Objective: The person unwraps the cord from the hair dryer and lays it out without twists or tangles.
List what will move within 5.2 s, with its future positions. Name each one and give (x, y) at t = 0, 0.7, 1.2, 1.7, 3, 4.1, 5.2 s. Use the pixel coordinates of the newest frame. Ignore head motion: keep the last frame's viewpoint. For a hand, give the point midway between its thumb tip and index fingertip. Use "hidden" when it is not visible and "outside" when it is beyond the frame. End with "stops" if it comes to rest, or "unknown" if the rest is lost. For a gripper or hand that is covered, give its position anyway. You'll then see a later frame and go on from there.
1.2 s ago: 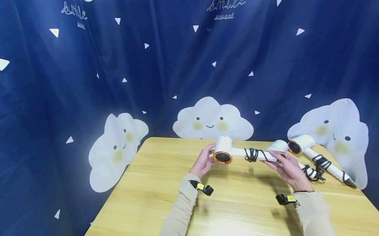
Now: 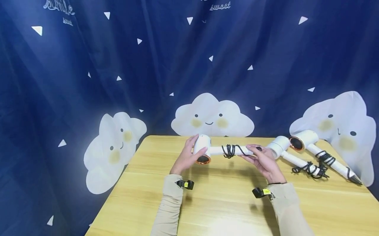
white hair dryer with copper ring and black cord: (216, 151) (214, 151) (212, 153) (211, 154) (211, 159) (209, 159) (204, 155)
left hand: (201, 141) (208, 150) (207, 153) (207, 154) (206, 157) (204, 157) (197, 154)
right hand: (247, 148) (245, 148) (243, 149) (242, 151) (236, 161) (244, 151) (233, 181)

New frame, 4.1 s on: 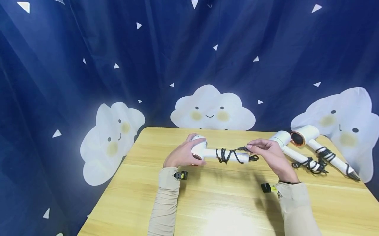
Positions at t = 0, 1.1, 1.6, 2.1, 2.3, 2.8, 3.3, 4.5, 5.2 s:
left hand: (206, 151) (198, 148) (198, 149) (201, 150) (201, 150) (199, 150) (197, 149) (197, 149) (200, 150)
right hand: (247, 147) (235, 176) (237, 169) (249, 152) (253, 146) (253, 144) (242, 168) (247, 162) (255, 145)

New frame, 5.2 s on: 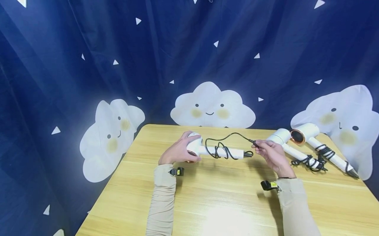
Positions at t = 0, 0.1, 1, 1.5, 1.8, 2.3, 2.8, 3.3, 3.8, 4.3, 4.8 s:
right hand: (255, 143) (256, 139) (250, 140) (244, 149) (241, 158) (243, 170) (243, 166) (245, 157) (252, 144) (257, 137) (255, 136)

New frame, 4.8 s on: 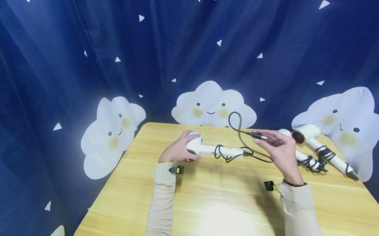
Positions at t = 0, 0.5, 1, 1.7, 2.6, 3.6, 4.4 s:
right hand: (257, 136) (253, 144) (252, 146) (246, 166) (237, 168) (249, 145) (252, 136)

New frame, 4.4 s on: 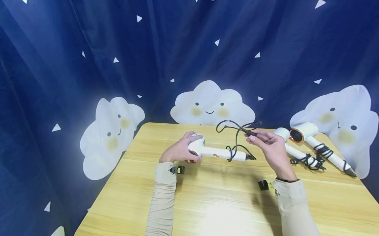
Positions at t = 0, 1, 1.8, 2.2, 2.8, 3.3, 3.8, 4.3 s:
white hair dryer with copper ring and black cord: (211, 152) (206, 148) (203, 145) (204, 146) (211, 151) (215, 154) (212, 152) (206, 146)
left hand: (202, 148) (197, 145) (194, 142) (196, 143) (203, 147) (206, 150) (204, 148) (198, 144)
right hand: (250, 135) (237, 168) (241, 163) (242, 155) (247, 144) (250, 135) (238, 145) (231, 159)

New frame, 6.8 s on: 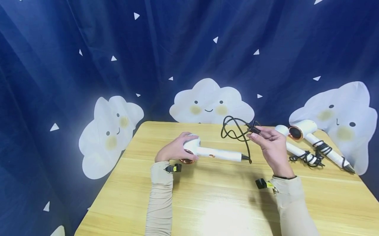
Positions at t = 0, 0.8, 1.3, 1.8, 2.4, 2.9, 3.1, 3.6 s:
white hair dryer with copper ring and black cord: (206, 152) (187, 141) (185, 138) (185, 136) (192, 136) (187, 135) stops
left hand: (197, 148) (178, 140) (176, 136) (177, 133) (191, 133) (234, 182) (233, 194) (202, 203)
right hand: (253, 132) (275, 154) (307, 161) unknown

